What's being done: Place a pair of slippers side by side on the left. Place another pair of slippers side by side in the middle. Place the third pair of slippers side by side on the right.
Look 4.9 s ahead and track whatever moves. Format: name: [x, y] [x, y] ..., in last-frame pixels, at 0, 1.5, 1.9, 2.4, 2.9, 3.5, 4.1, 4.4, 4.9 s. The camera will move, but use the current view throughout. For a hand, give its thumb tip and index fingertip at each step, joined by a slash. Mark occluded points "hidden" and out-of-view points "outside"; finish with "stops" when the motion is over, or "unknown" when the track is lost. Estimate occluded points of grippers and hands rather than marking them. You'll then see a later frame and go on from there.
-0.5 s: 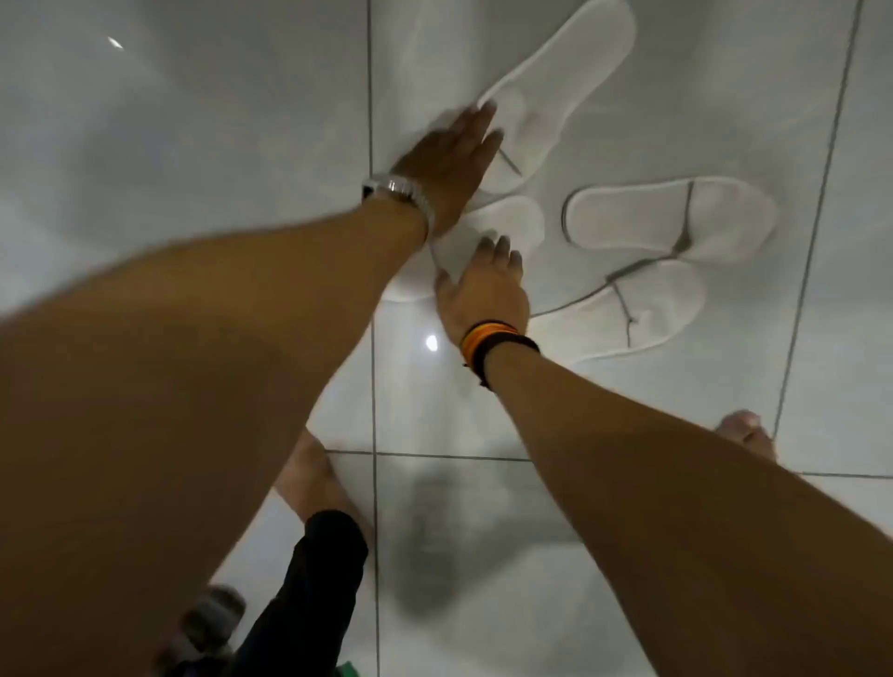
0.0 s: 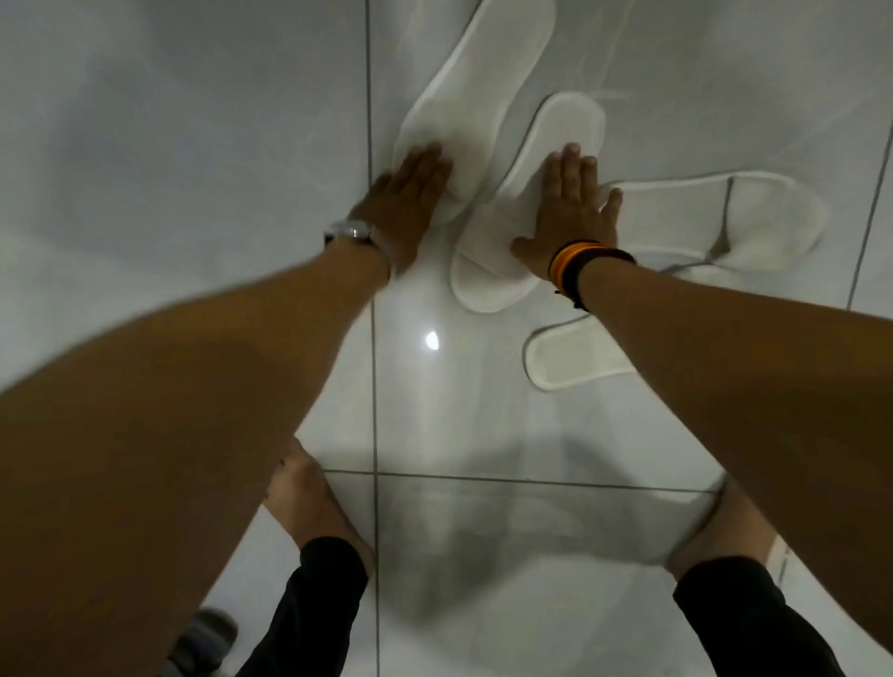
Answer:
white slipper: [472, 106] [423, 129] [423, 129] [423, 129] [423, 129] [315, 131] [221, 150] [219, 152] [343, 150]
white slipper: [527, 202] [514, 128] [514, 128] [514, 128] [514, 128] [410, 125] [325, 148] stops
white slipper: [618, 335] [623, 329] [716, 245] [741, 171] [747, 148] stops
white slipper: [709, 221] [749, 244] [872, 289] outside outside stops
left hand: [399, 225]/[440, 163] [686, 383]/[649, 339] [735, 314]/[739, 251] [718, 268]/[745, 191] [652, 208]/[653, 131] [363, 231]/[334, 188] [271, 226]/[248, 193] [282, 227]/[244, 178] [721, 240]/[713, 179]
right hand: [520, 238]/[563, 155] [713, 313]/[720, 261] [787, 359]/[819, 306] [804, 252]/[841, 190] [733, 262]/[769, 187] [420, 240]/[420, 179] [335, 271]/[341, 212] [375, 271]/[377, 213] [787, 244]/[849, 182]

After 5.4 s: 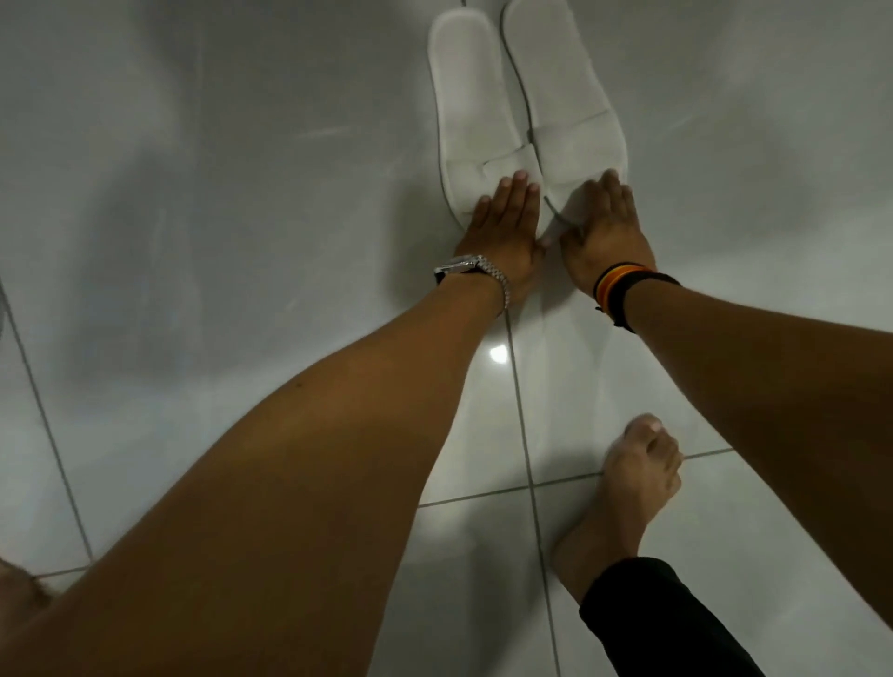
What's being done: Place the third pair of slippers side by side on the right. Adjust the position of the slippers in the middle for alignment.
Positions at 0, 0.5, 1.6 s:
white slipper: [481, 124] [539, 120] [526, 119]
white slipper: [569, 108] [631, 107] [610, 112]
left hand: [544, 237]/[532, 187] [593, 232]/[579, 181] [577, 226]/[565, 175]
right hand: [580, 231]/[601, 182] [627, 233]/[648, 183] [630, 246]/[645, 186]

